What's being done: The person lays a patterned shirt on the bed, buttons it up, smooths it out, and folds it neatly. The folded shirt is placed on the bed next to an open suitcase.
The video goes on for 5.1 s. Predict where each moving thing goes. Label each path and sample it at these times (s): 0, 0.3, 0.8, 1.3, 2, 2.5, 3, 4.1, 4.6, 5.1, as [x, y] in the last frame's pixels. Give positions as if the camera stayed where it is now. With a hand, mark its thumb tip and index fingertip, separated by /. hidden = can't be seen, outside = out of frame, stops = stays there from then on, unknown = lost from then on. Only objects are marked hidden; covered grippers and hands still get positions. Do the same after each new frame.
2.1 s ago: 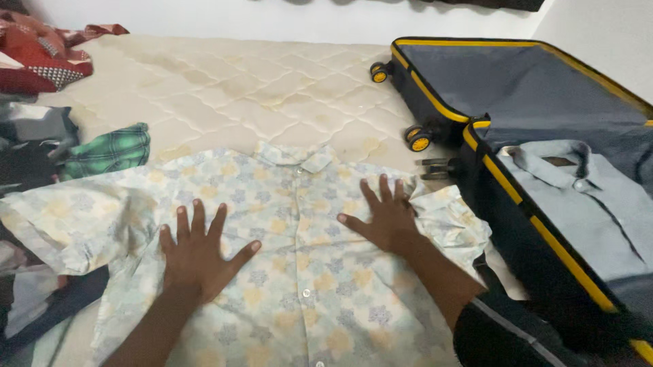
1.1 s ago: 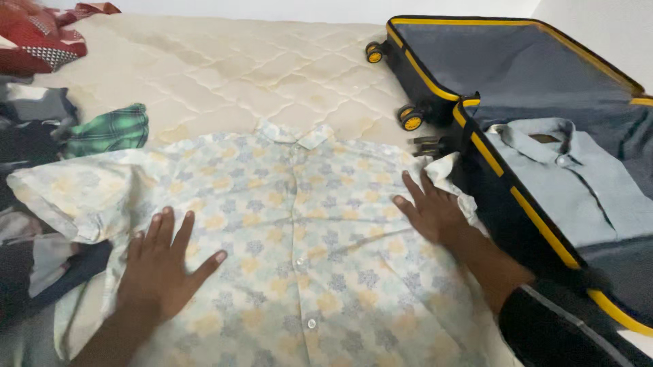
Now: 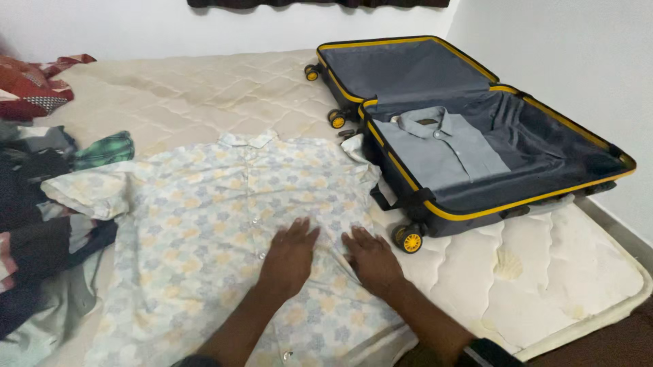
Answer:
pale floral patterned shirt: [250, 250] [250, 250] [250, 250] [246, 235] [251, 236] [251, 236] [241, 202] [229, 186] [196, 145] [174, 55]
left hand: [308, 252]/[313, 231] [350, 225]/[354, 207] [346, 222]/[353, 199] [354, 214]/[355, 215] [325, 229]/[330, 211] [249, 281]/[229, 247] [175, 165]/[182, 162] [174, 152]/[166, 150] outside/[94, 11] outside
right hand: [349, 261]/[346, 238] [348, 262]/[350, 236] [375, 271]/[365, 257] [388, 283]/[378, 269] [361, 317]/[367, 293] [304, 291]/[314, 246] [296, 142]/[295, 143] [274, 118]/[291, 123] [286, 3]/outside outside

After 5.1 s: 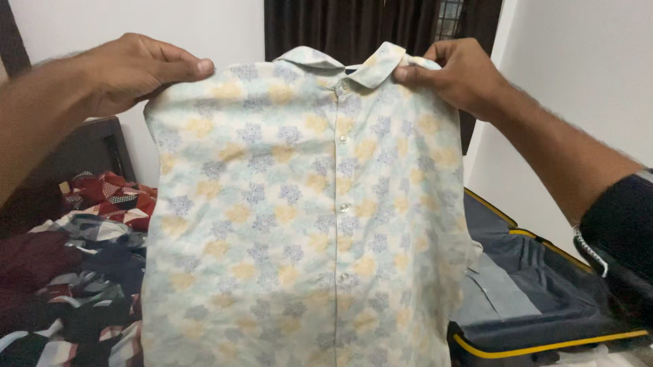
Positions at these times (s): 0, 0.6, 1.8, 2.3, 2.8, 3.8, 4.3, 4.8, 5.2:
pale floral patterned shirt: [311, 240] [304, 216] [289, 252] [297, 259] [298, 228] [294, 338] [297, 337] [298, 347] [298, 347]
left hand: [209, 73]/[207, 80] [161, 24]/[159, 43] [203, 138]/[203, 146] [223, 159]/[219, 176] [237, 120]/[232, 128] outside outside outside/[261, 344] outside
right hand: [398, 77]/[419, 84] [403, 58]/[414, 68] [366, 129]/[358, 133] [363, 161]/[367, 171] [354, 124]/[361, 121] outside outside outside/[339, 339] outside/[345, 357]

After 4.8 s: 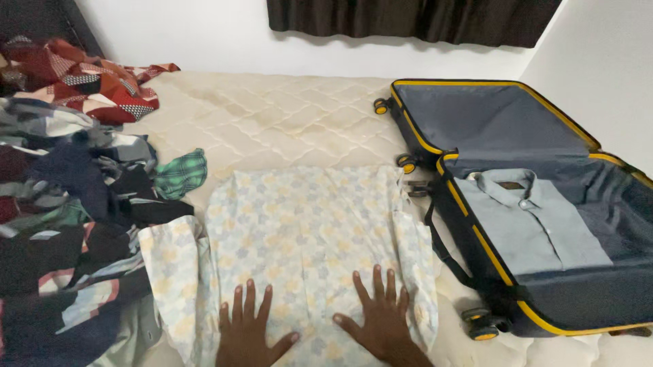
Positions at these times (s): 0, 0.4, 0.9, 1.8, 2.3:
pale floral patterned shirt: [304, 260] [304, 260] [304, 260] [304, 260] [317, 244]
left hand: [301, 330]/[269, 279] [297, 362]/[266, 312] outside/[275, 353] [272, 228]/[268, 221] [265, 212]/[244, 208]
right hand: [335, 317]/[360, 275] [339, 353]/[366, 295] [387, 361]/[380, 339] [347, 221]/[360, 222] [374, 214]/[370, 195]

